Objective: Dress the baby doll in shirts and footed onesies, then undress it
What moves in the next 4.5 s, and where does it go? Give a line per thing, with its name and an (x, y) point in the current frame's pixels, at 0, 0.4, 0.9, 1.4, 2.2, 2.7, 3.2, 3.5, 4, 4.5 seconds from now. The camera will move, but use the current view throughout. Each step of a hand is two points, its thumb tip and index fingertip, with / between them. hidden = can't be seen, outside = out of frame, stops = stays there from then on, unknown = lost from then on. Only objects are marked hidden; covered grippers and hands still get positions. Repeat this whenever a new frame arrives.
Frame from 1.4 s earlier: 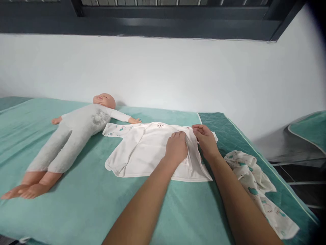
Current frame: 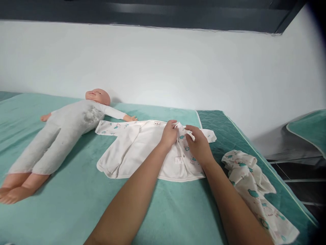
left hand: (178, 128)/(178, 122) (179, 122)/(178, 118) (175, 117)/(181, 110) (175, 117)/(180, 109) (181, 129)/(183, 127) (182, 135)/(180, 129) (179, 131)/(175, 130) (182, 133)/(182, 129) (180, 131)/(184, 127) (177, 131)/(180, 127)
right hand: (187, 135)/(183, 128) (177, 141)/(180, 133) (180, 140)/(182, 134) (189, 140)/(187, 138) (193, 134)/(190, 138) (191, 148)/(192, 137) (196, 136)/(198, 142) (188, 139)/(190, 144) (183, 143)/(189, 148) (184, 140)/(190, 146)

